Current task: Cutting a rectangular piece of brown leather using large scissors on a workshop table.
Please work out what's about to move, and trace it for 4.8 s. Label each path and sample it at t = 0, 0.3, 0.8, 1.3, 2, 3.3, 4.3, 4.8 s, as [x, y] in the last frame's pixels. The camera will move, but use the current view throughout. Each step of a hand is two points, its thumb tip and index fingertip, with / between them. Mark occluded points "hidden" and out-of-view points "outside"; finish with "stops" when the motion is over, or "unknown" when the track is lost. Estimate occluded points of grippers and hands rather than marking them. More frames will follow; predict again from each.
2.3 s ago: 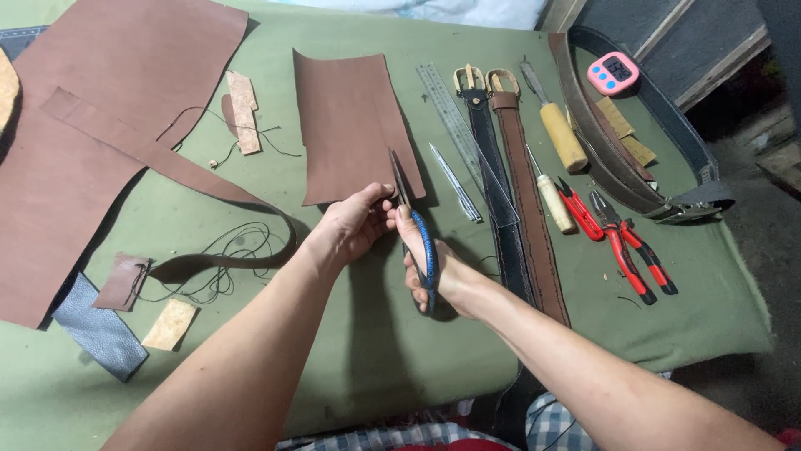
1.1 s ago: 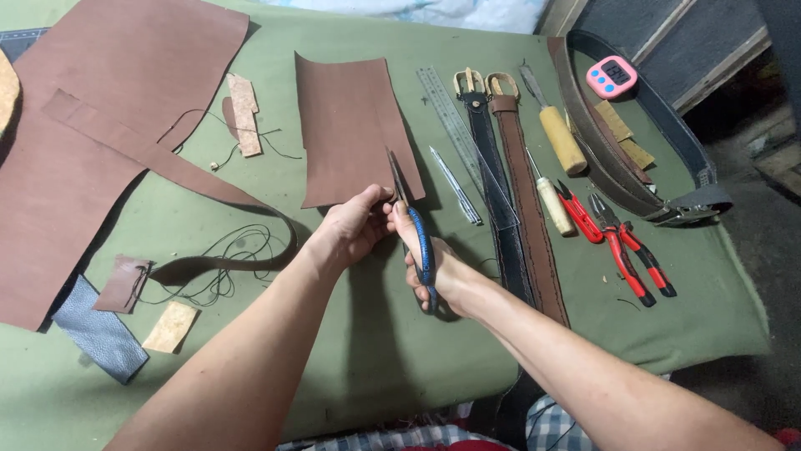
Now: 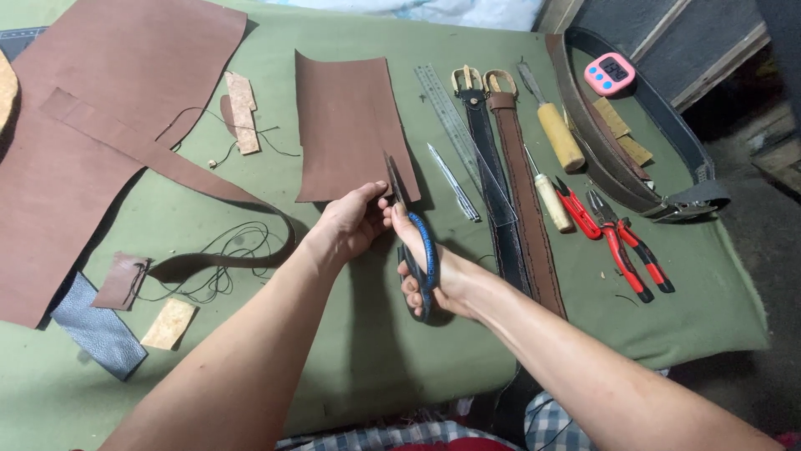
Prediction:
right hand: [392, 218]/[395, 270] [390, 226]/[395, 269] [388, 230]/[392, 271] [392, 238]/[398, 271] [388, 233]/[401, 270] [388, 225]/[395, 263] [398, 214]/[394, 275] [393, 239]/[398, 279]

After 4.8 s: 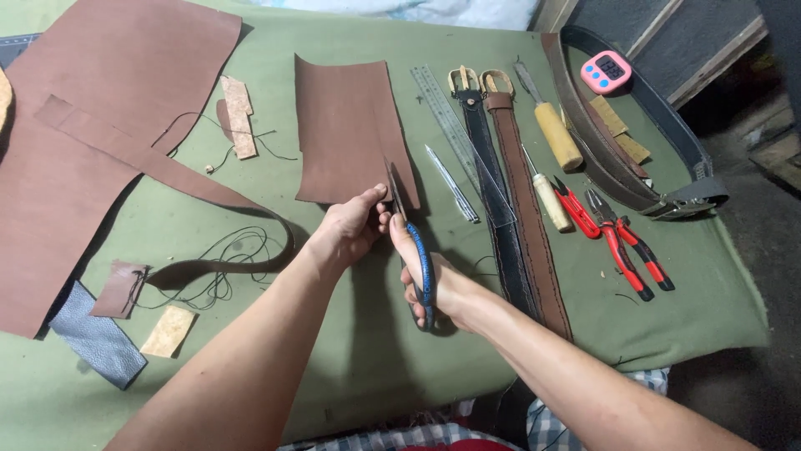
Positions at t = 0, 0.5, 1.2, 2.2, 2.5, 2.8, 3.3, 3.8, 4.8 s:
right hand: [392, 241]/[397, 281] [390, 245]/[398, 281] [385, 230]/[390, 280] [387, 232]/[388, 272] [387, 231]/[388, 272] [389, 238]/[392, 270] [382, 235]/[392, 274] [391, 244]/[390, 266] [386, 231]/[387, 269]

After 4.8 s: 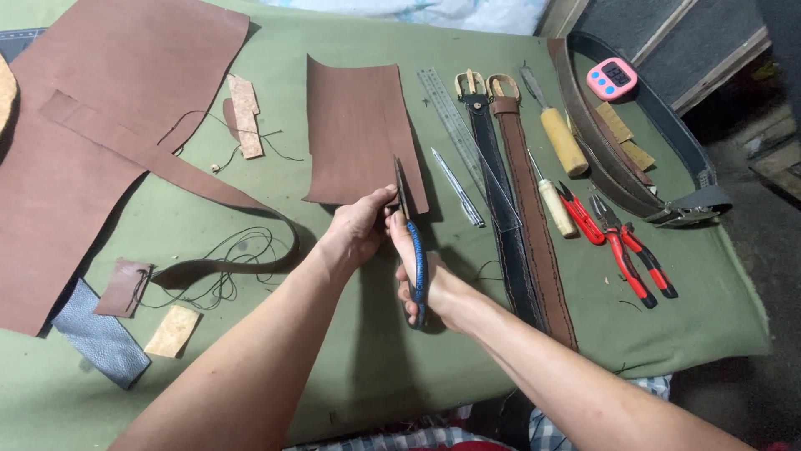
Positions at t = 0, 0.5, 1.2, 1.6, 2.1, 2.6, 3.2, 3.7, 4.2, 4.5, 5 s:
large blue-handled scissors: [411, 232] [408, 231] [412, 233] [416, 231] [431, 235] [431, 233] [428, 233] [430, 233] [431, 239] stops
left hand: [399, 185]/[391, 201] [400, 185]/[392, 200] [391, 187]/[390, 200] [397, 189]/[394, 203] [412, 193]/[408, 209] [413, 196]/[407, 211] [411, 197]/[406, 213] stops
right hand: [393, 234]/[393, 272] [386, 235]/[395, 276] [401, 230]/[394, 277] [404, 229]/[398, 273] [420, 235]/[413, 278] [419, 227]/[413, 274] [412, 242]/[416, 276] [421, 220]/[415, 275] [418, 243]/[416, 282] [418, 241]/[416, 283] [416, 257]/[420, 289]

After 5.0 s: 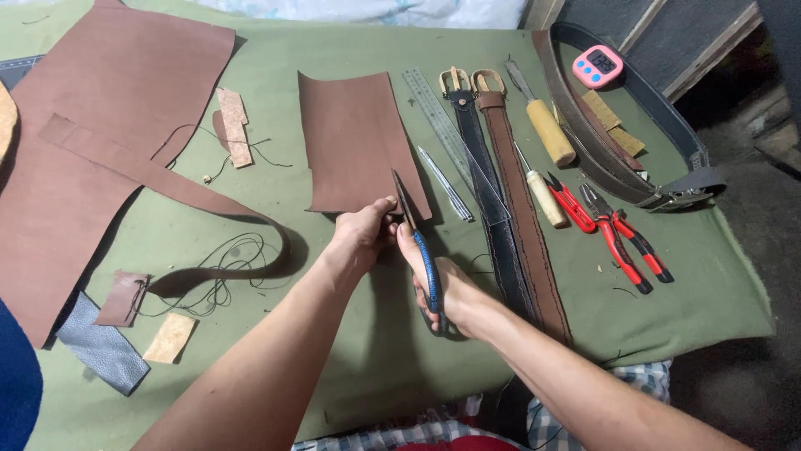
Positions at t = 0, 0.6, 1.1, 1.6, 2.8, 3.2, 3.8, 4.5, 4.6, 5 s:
right hand: [403, 253]/[409, 285] [402, 251]/[407, 285] [401, 249]/[405, 280] [397, 247]/[407, 282] [388, 251]/[403, 292] [395, 239]/[400, 281] [398, 234]/[398, 272] [394, 243]/[400, 273] [389, 243]/[399, 275] [394, 235]/[403, 273]

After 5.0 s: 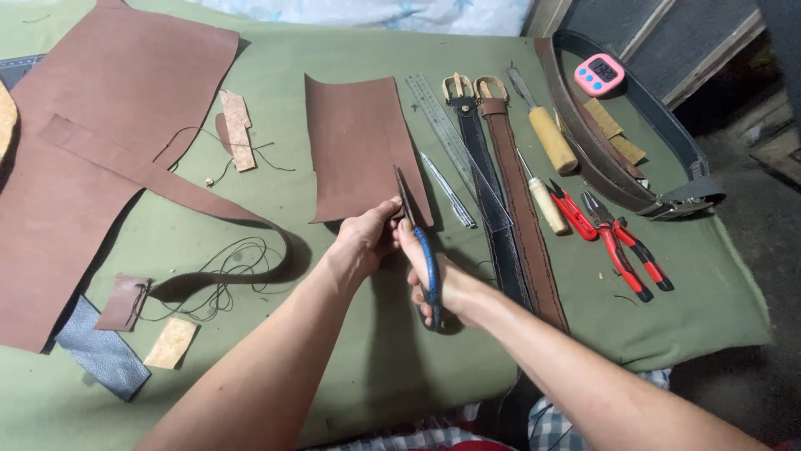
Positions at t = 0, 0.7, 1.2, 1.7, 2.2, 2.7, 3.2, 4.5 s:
large blue-handled scissors: [417, 237] [436, 263] [511, 261] [461, 242] [458, 241] [460, 242] [445, 256] [396, 248]
rectangular brown leather piece: [363, 150] [363, 153] [369, 166] [367, 168] [349, 166] [334, 156] stops
left hand: [404, 200]/[397, 215] [375, 203]/[383, 208] [373, 240]/[368, 246] [327, 180]/[322, 188] [315, 168]/[310, 165] [378, 263]/[368, 223] [365, 240]/[364, 228] [357, 228]/[360, 227]
right hand: [397, 242]/[406, 280] [435, 235]/[420, 310] [493, 257]/[506, 312] [441, 268]/[464, 285] [451, 261]/[465, 283] [443, 264]/[460, 293] [424, 276]/[438, 305] [380, 236]/[391, 295]

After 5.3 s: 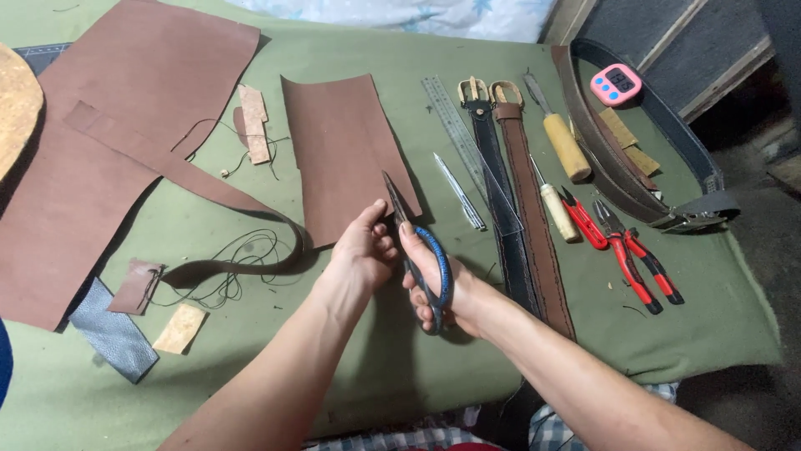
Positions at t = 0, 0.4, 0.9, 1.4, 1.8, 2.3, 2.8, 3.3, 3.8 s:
right hand: [398, 228]/[404, 285] [394, 230]/[403, 284] [401, 217]/[400, 280] [400, 212]/[400, 279] [393, 217]/[392, 283] [392, 222]/[395, 276] [390, 225]/[394, 277] [392, 244]/[396, 274] [391, 222]/[392, 275]

